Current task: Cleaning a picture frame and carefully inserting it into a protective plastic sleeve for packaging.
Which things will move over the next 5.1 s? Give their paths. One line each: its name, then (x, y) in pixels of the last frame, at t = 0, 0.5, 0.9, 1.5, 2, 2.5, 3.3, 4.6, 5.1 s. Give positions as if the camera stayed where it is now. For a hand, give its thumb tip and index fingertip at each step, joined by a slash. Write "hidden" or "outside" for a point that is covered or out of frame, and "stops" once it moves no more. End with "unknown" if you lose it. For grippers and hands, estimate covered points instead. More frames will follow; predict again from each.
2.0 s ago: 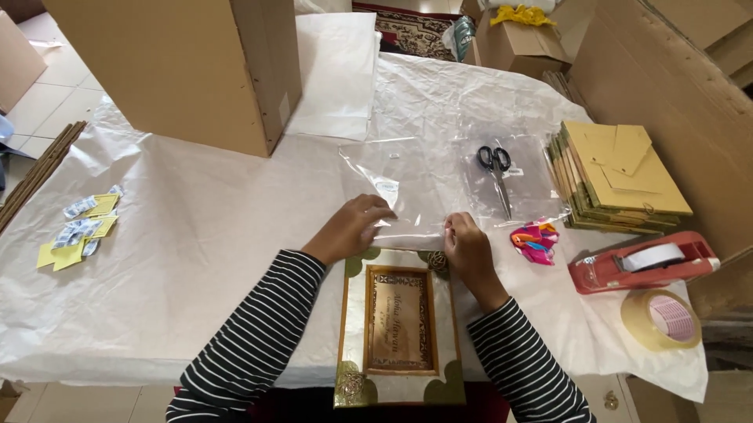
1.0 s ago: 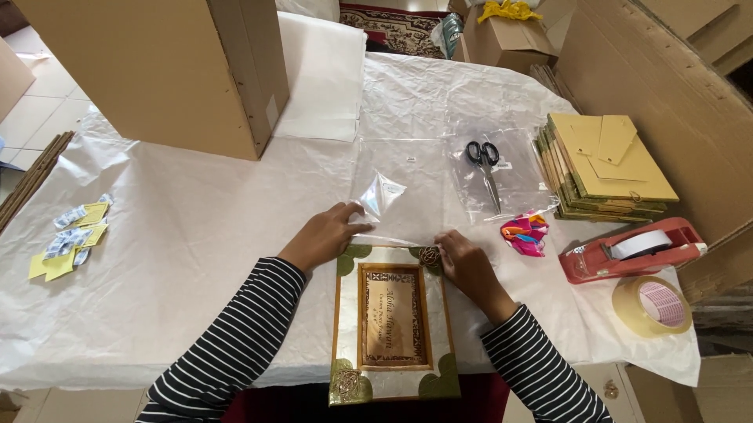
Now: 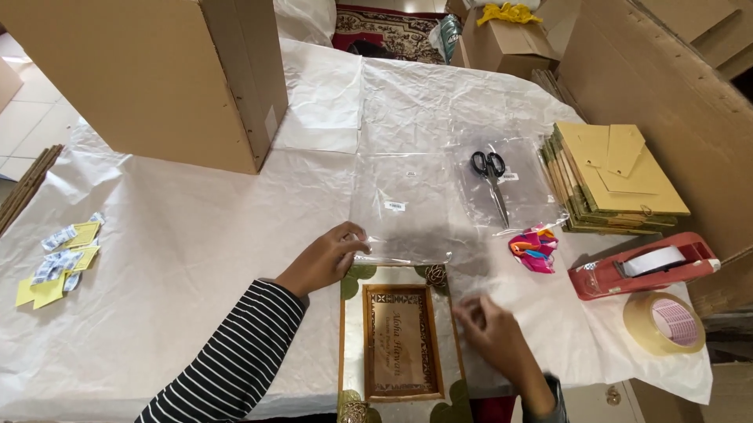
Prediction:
decorative picture frame with green leaf corners: (400, 341) (394, 341) (387, 342) (412, 327) (418, 328) (423, 317) (416, 318) (407, 307) (399, 303)
clear plastic sleeve with barcode label: (402, 206) (400, 205) (399, 204) (387, 197) (388, 200) (387, 198) (390, 199) (389, 193) (391, 190)
left hand: (351, 254)/(368, 256) (345, 258)/(371, 255) (349, 254)/(371, 252) (347, 255)/(372, 251) (346, 259)/(371, 255) (343, 257)/(368, 249) (351, 251)/(370, 249) (347, 239)/(359, 234) (339, 238)/(355, 228)
right hand: (453, 311)/(458, 311) (430, 336)/(446, 317) (432, 326)/(441, 306) (450, 287)/(446, 272) (454, 279)/(445, 266) (462, 278)/(455, 261) (405, 372)/(407, 346) (370, 374)/(364, 358) (358, 362)/(349, 347)

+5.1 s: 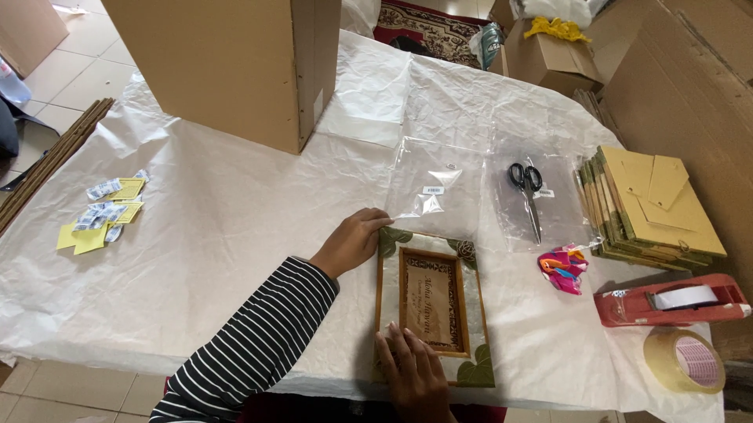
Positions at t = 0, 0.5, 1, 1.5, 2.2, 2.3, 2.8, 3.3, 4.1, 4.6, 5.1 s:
decorative picture frame with green leaf corners: (433, 301) (434, 302) (433, 300) (427, 302) (421, 305) (420, 305) (418, 310) (414, 311) (418, 299) (402, 302) (399, 305)
clear plastic sleeve with barcode label: (435, 188) (438, 191) (445, 189) (448, 190) (455, 195) (457, 194) (457, 198) (459, 196) (452, 179) (434, 184) (434, 185)
left hand: (377, 228)/(393, 220) (386, 232)/(391, 219) (383, 235)/(390, 217) (385, 240)/(394, 221) (386, 239)/(396, 220) (386, 237)/(396, 221) (383, 235)/(397, 226) (383, 236)/(398, 228) (375, 214)/(382, 199) (379, 210)/(382, 205) (374, 207)/(378, 201)
right hand: (385, 352)/(379, 336) (385, 346)/(380, 331) (369, 384)/(382, 329) (423, 382)/(474, 345) (414, 384)/(453, 360) (407, 395)/(454, 355) (456, 277)/(489, 258) (474, 255)/(466, 261) (485, 234)/(470, 235) (466, 238)/(453, 240) (464, 241)/(451, 241)

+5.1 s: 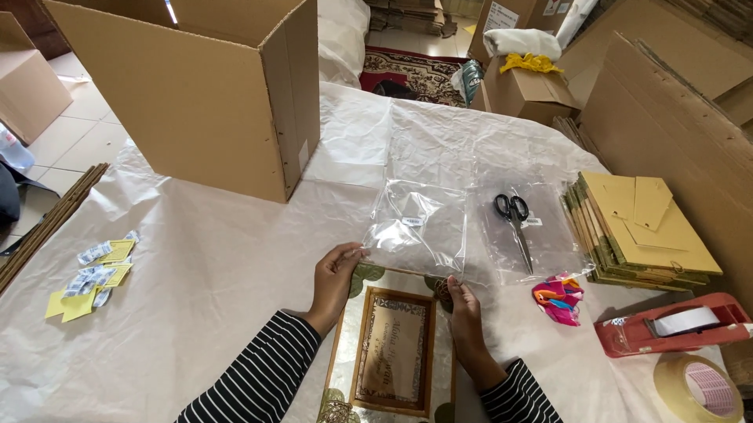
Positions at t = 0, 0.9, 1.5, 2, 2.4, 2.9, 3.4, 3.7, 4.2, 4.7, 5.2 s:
decorative picture frame with green leaf corners: (393, 350) (396, 354) (409, 356) stops
left hand: (359, 253)/(363, 246) (350, 261)/(356, 261) (347, 271)/(352, 280) (353, 263)/(357, 263) (356, 266)/(365, 269) (352, 268)/(357, 276) (352, 275)/(352, 256) (360, 267)/(361, 262) (354, 265)/(359, 260) (356, 270)/(364, 269) (359, 269)/(367, 267)
right hand: (452, 279)/(440, 279) (459, 283)/(446, 278) (467, 275)/(449, 264) (455, 276)/(444, 269) (454, 276)/(442, 274) (455, 279)/(443, 276) (457, 277)/(445, 274) (460, 277)/(443, 273) (462, 273)/(442, 274) (460, 275)/(447, 270) (448, 301)/(456, 285)

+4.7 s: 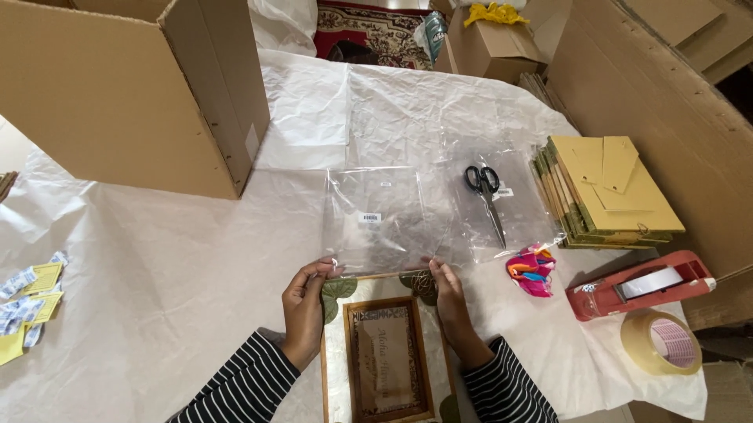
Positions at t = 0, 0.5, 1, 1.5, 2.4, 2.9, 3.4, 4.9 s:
left hand: (322, 272)/(330, 271) (326, 270)/(334, 268) (325, 274)/(335, 269) (325, 273)/(337, 269) (319, 272)/(335, 260) (328, 266)/(340, 251) (338, 267)/(331, 253) (331, 268)/(336, 262)
right hand: (433, 265)/(419, 258) (422, 296)/(430, 274) (425, 296)/(427, 276) (427, 296)/(427, 277) (430, 296)/(434, 275) (431, 297)/(434, 277) (430, 297)/(433, 277) (436, 294)/(437, 277)

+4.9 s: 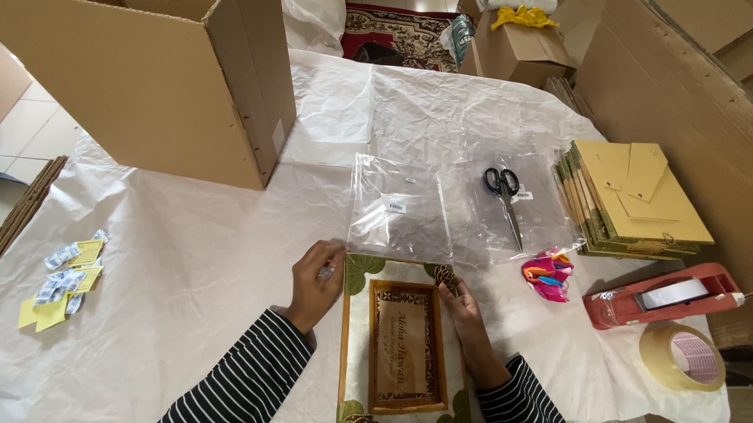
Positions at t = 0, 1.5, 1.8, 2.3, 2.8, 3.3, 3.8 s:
left hand: (343, 256)/(347, 251) (344, 256)/(353, 242) (346, 255)/(346, 239) (345, 249)/(346, 242) (341, 253)/(344, 250) (340, 252)/(345, 248) (342, 250)/(348, 234)

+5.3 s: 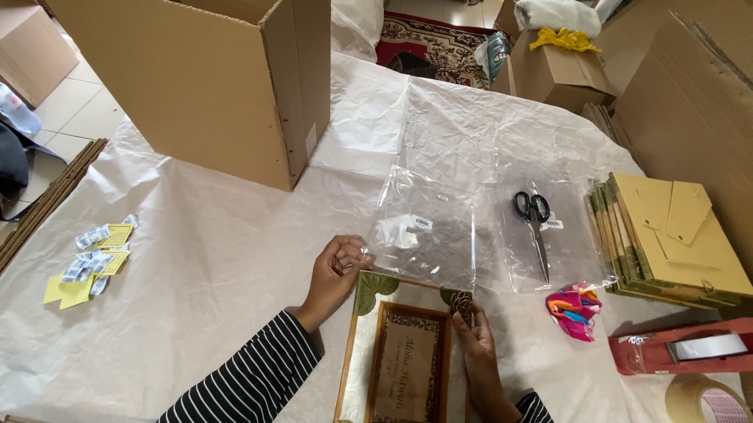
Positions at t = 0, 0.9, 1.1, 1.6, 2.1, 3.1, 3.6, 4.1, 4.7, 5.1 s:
decorative picture frame with green leaf corners: (408, 368) (412, 370) (413, 370) (416, 376) (423, 374) (414, 376) (407, 397) (414, 399) (456, 404) (461, 387)
clear plastic sleeve with barcode label: (424, 227) (422, 225) (422, 225) (421, 227) (410, 226) (411, 236) (412, 241) (404, 242) (366, 269) (355, 260)
left hand: (368, 260)/(365, 246) (376, 265)/(372, 251) (373, 270)/(373, 248) (374, 265)/(381, 257) (364, 269)/(374, 253) (360, 271)/(372, 264) (358, 275)/(368, 270) (358, 292)/(364, 283) (349, 318)/(357, 312) (361, 331)/(367, 320)
right hand: (457, 317)/(466, 297) (457, 317)/(470, 299) (457, 316)/(472, 301) (454, 316)/(462, 298) (454, 314)/(462, 285) (455, 321)/(458, 288) (456, 339)/(464, 302) (468, 345)/(486, 308) (499, 348)/(509, 323) (497, 326)/(502, 310)

